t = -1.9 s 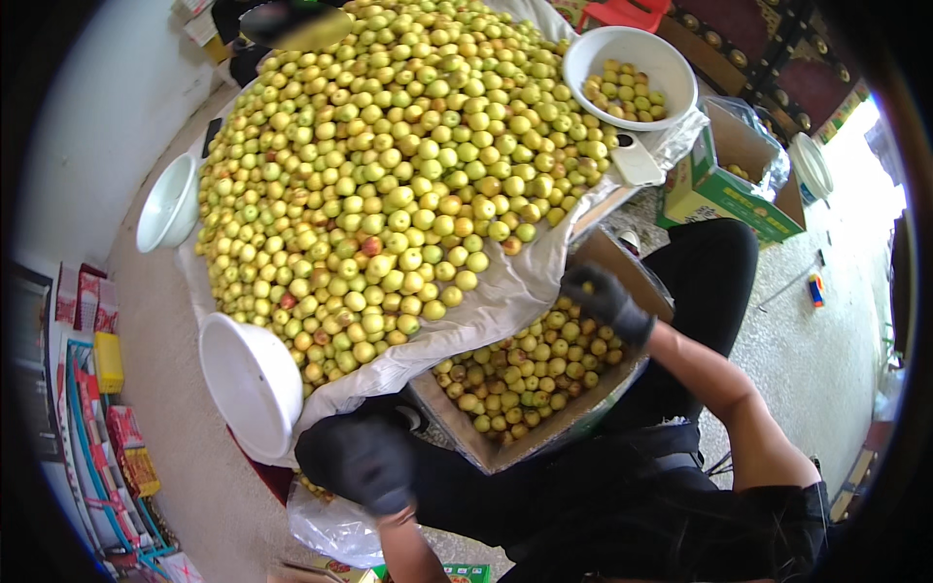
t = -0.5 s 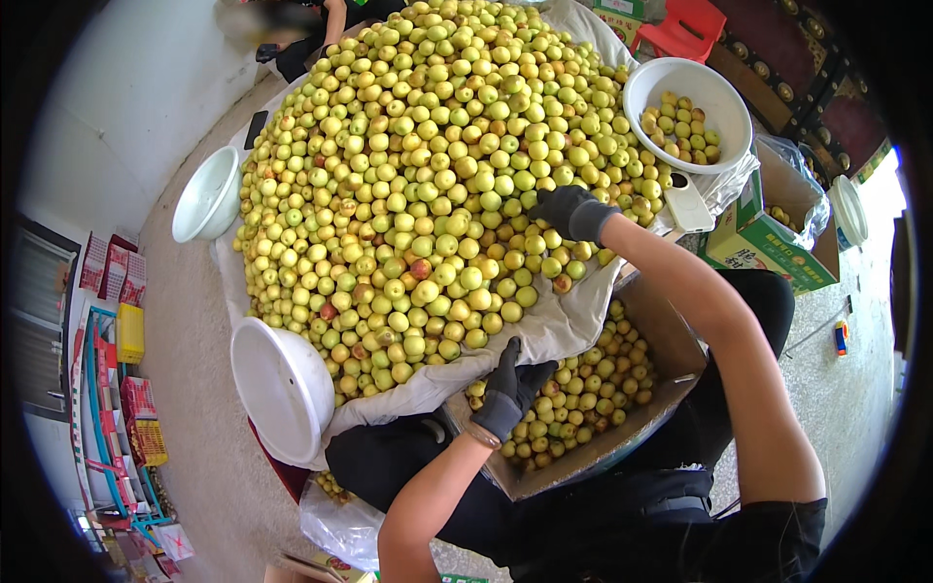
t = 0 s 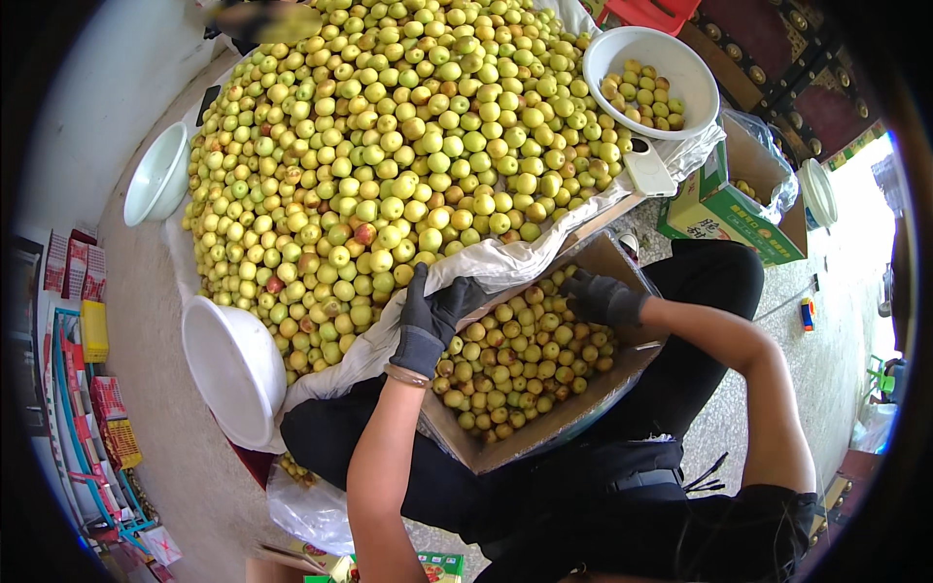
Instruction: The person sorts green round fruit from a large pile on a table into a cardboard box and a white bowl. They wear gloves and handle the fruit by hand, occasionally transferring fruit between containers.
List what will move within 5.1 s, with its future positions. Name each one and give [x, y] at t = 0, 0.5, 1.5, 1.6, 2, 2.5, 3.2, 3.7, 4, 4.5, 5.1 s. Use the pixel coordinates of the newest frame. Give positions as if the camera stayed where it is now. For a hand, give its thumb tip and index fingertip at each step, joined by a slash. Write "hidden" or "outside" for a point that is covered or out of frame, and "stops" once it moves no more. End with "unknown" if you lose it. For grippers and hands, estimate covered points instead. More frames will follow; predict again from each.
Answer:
white table cloth: [474, 267] [488, 288] [495, 297] [492, 295] [493, 292] [494, 293] [493, 289] [477, 269] [475, 269] [477, 277] [481, 282]
handful of yellow-green fruit: hidden hidden hidden hidden hidden hidden [546, 202] [576, 287] hidden hidden hidden
left hand: [424, 265]/[455, 269] [448, 289]/[469, 288] [465, 302]/[486, 305] [463, 300]/[484, 304] [466, 297]/[487, 302] [462, 303]/[482, 305] [447, 287]/[472, 285] [424, 266]/[463, 274] [426, 266]/[460, 270] [430, 272]/[456, 269] [440, 275]/[460, 274]
right hand: [570, 307]/[565, 288] [561, 319]/[562, 293] [494, 154]/[491, 135] [494, 151]/[489, 133] [511, 158]/[514, 153] [540, 198]/[534, 193] [535, 167]/[531, 207] [571, 293]/[576, 275] [607, 325]/[606, 319] [612, 336]/[609, 330] [586, 387]/[589, 382]

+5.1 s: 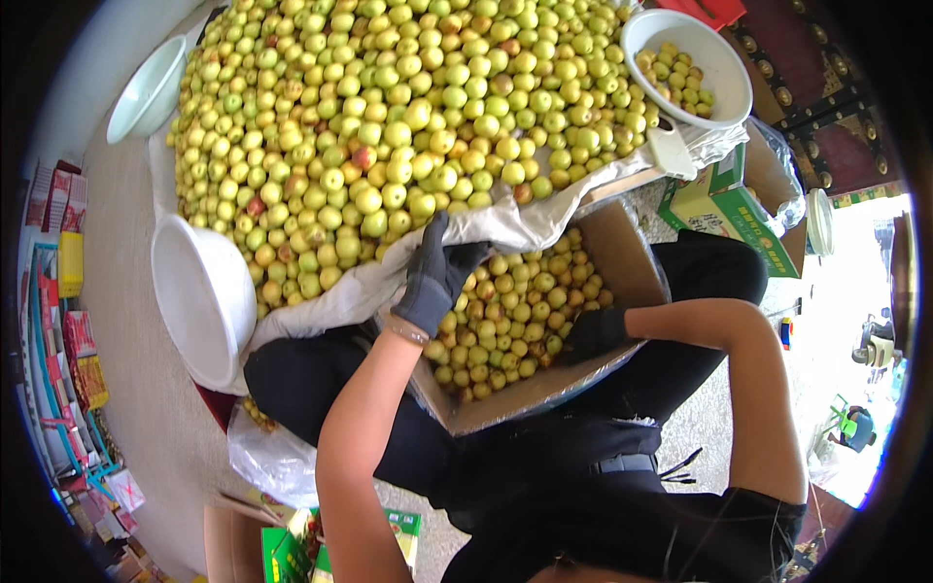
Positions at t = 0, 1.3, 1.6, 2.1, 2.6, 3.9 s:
white table cloth: [488, 226] [494, 239] [498, 239] [498, 242] [497, 242] [481, 215]
left hand: [444, 213]/[465, 215] [459, 239]/[475, 240] [462, 241]/[478, 244] [460, 242]/[480, 249] [457, 242]/[476, 250] [427, 202]/[462, 213]
right hand: [573, 356]/[576, 352] [529, 180]/[527, 165] [553, 110]/[549, 95] [489, 97]/[499, 80] [521, 48]/[518, 53] [577, 285]/[585, 265]

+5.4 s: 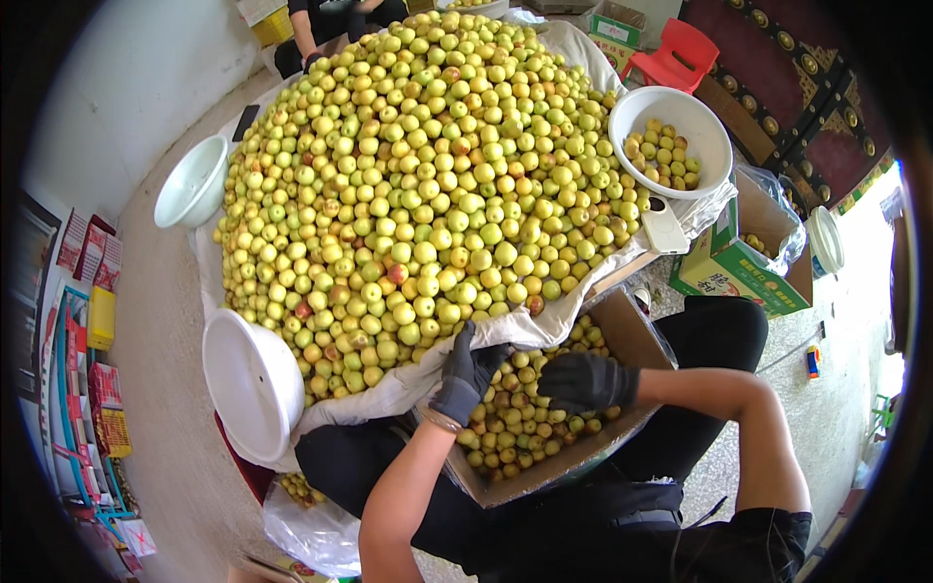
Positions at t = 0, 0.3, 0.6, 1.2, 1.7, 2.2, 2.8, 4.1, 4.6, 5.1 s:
left hand: [470, 321]/[490, 322] [474, 322]/[492, 325] [471, 327]/[489, 329] [472, 328]/[487, 334] [474, 325]/[491, 328] [474, 327]/[492, 331] [456, 309]/[487, 318] [468, 316]/[489, 321] [460, 323]/[478, 322] [468, 336]/[487, 341]
right hand: [558, 401]/[544, 387] [534, 170]/[523, 151] [539, 194]/[537, 178] [493, 176]/[489, 170] [460, 175]/[468, 164] [482, 176]/[473, 150] [603, 386]/[602, 370] [595, 430]/[596, 412] [553, 446]/[548, 445] [496, 214]/[491, 209]

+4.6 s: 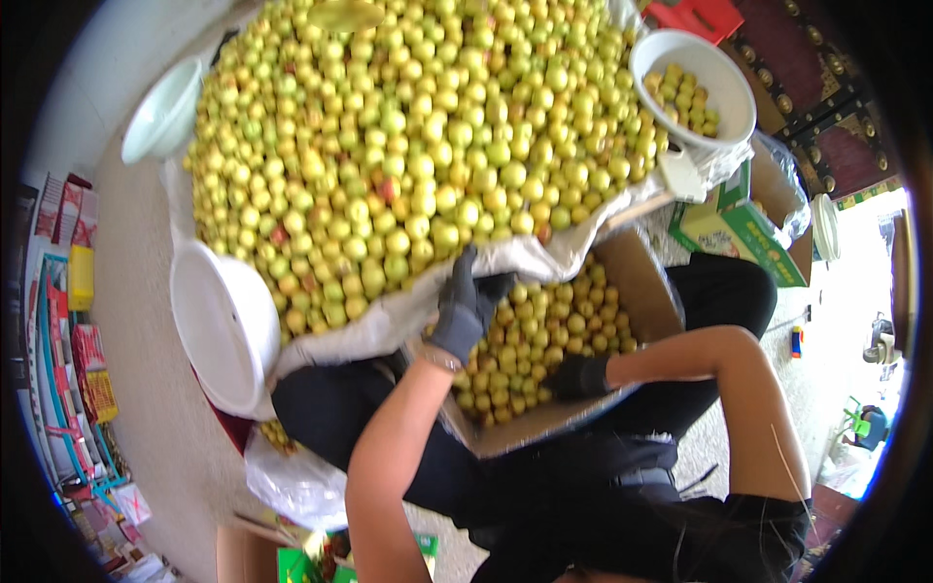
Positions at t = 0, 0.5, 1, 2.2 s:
left hand: [470, 245]/[490, 246] [478, 261]/[498, 268] [486, 262]/[505, 266] [488, 255]/[507, 262]
right hand: [554, 391]/[548, 388] [523, 127]/[516, 122] [490, 64]/[502, 77] [501, 66]/[501, 51]

